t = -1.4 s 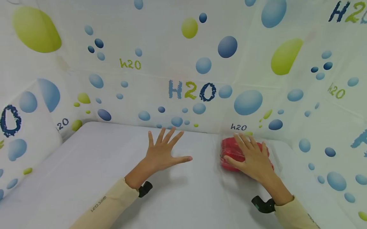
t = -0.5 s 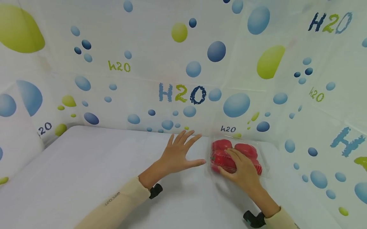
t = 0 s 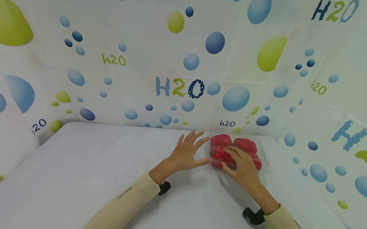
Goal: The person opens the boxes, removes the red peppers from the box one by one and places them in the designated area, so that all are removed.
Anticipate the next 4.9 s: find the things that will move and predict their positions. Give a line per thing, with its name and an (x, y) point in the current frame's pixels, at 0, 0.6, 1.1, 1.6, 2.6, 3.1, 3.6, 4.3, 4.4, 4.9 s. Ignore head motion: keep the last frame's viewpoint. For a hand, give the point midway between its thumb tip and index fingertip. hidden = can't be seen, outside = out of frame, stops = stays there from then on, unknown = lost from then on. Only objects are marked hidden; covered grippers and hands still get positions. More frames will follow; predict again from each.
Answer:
right hand: (219, 157) (220, 157) (220, 157) (226, 158) (243, 158) (253, 158) (254, 160) stops

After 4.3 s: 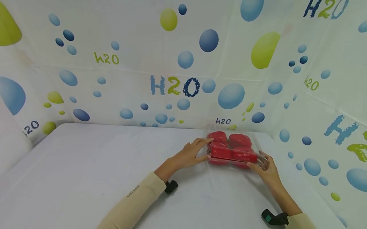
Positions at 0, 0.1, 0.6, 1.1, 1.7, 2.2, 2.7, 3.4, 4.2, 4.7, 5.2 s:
clear plastic clamshell box: (233, 147) (233, 147) (233, 147) (233, 147) (232, 146) (232, 144) (231, 140) stops
left hand: (207, 149) (207, 149) (207, 149) (209, 148) (206, 147) (205, 147) (202, 144) (204, 147) (211, 149) (214, 150) (215, 151)

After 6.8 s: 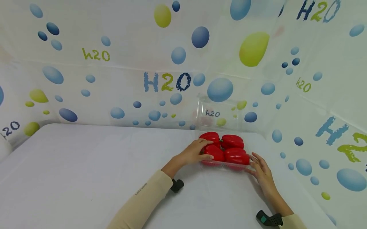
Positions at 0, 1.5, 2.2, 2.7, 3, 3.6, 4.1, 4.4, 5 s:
left hand: (209, 150) (210, 152) (211, 148) (212, 149) (211, 148) (211, 147) (211, 146) (213, 146) (218, 148)

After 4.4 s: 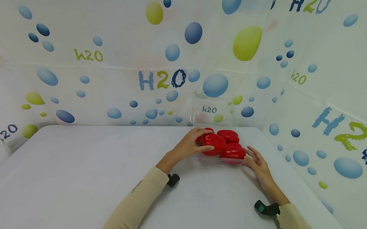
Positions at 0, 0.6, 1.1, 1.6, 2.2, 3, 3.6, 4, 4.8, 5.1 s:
red bell pepper: (213, 144) (213, 144) (213, 144) (213, 144) (213, 144) (213, 144) (213, 144) (213, 144) (235, 185) (235, 185)
left hand: (208, 141) (213, 142) (217, 147) (221, 151) (227, 158) (234, 170) (237, 177) (236, 180) (233, 176) (233, 174)

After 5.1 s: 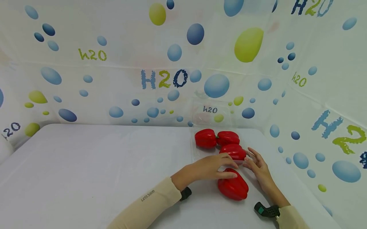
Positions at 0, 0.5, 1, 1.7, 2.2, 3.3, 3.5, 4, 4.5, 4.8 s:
left hand: (231, 173) (227, 163) (217, 151) (210, 138) (207, 137) (207, 138) stops

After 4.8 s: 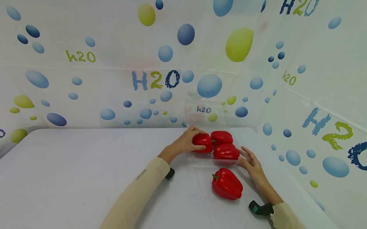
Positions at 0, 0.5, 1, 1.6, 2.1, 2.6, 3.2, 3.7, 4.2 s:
red bell pepper: (202, 143) (203, 144) (202, 144) (203, 145) (205, 146) (207, 147) (209, 152) (208, 158) (206, 164)
left hand: (201, 141) (202, 142) (201, 142) (202, 143) (204, 144) (206, 145) (208, 151) (207, 158) (204, 164)

